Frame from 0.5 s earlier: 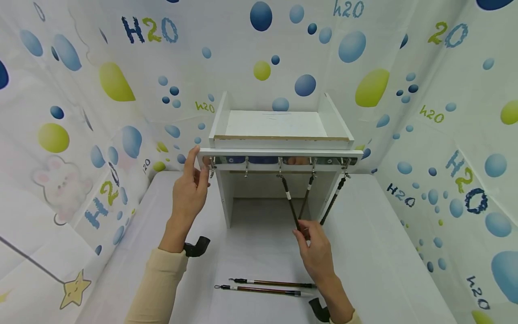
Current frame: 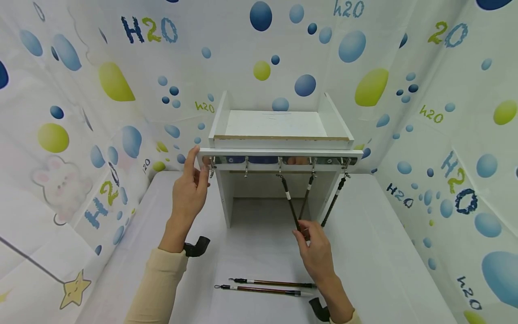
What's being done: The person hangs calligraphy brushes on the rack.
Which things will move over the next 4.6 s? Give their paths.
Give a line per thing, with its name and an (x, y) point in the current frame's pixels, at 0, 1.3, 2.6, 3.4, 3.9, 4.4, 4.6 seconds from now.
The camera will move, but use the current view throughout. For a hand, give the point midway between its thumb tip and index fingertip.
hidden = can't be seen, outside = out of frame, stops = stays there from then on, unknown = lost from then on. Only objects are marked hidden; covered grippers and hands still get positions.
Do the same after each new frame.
dark-handled calligraphy brush: (292, 208) (291, 208) (284, 206) (277, 201) stops
right hand: (289, 229) (288, 230) (277, 226) (266, 219) (266, 216) (269, 214) (273, 214)

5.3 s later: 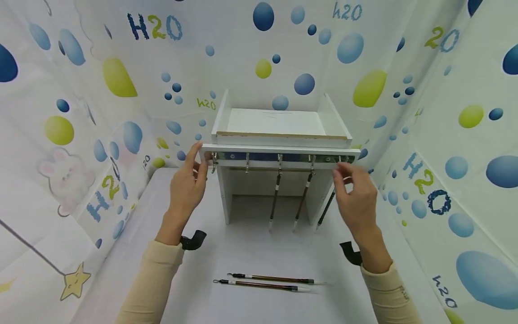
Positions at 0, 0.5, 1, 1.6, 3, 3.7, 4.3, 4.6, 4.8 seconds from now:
reddish-brown calligraphy brush: (261, 285) (261, 285) (261, 285) (261, 285) (261, 285) (242, 284) (235, 282) (234, 281) (235, 275)
left hand: (197, 153) (196, 150) (201, 174) (224, 257) (238, 280) (219, 275) (211, 268) (212, 266) (211, 263)
right hand: (329, 169) (345, 147) stops

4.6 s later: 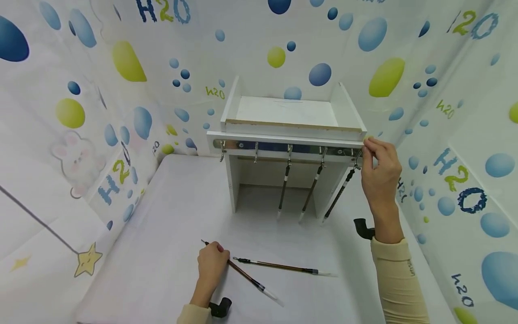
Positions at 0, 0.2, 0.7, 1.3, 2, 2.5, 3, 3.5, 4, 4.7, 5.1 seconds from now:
reddish-brown calligraphy brush: (240, 270) (241, 264) (238, 256) (234, 242) (226, 220) (241, 203) (250, 208) (249, 210) (249, 206) (253, 193) (255, 192)
left hand: (217, 254) (217, 251) (215, 241) (216, 224) (211, 201) (232, 187) (246, 192) (246, 190) (247, 185) (249, 182) (250, 180)

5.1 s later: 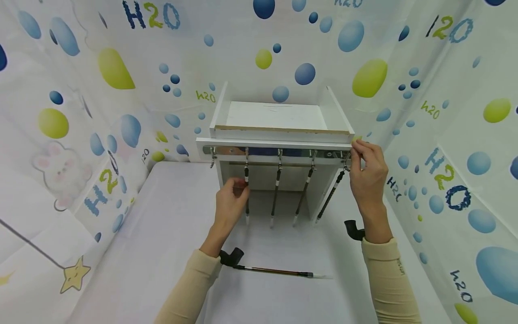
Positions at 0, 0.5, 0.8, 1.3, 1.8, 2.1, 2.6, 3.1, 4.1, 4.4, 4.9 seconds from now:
golden-brown calligraphy brush: (278, 271) (278, 271) (278, 271) (278, 271) (278, 271) (277, 271) (277, 270) (266, 269) (255, 270) (252, 268) (249, 269)
left hand: (241, 185) (241, 185) (240, 186) (249, 211) (271, 251) (269, 263) (267, 269) (257, 266) (244, 265) (239, 263) (237, 262)

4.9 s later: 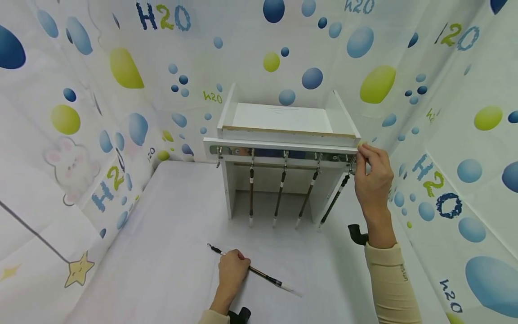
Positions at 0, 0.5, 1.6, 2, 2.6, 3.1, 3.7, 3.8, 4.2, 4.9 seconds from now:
golden-brown calligraphy brush: (252, 269) (243, 262) (212, 213) (217, 213) (220, 213) (221, 217) (221, 218) (220, 218) (221, 213) (223, 201)
left hand: (239, 262) (231, 253) (203, 211) (209, 208) (214, 208) (217, 211) (215, 210) (215, 210) (216, 205) (219, 200)

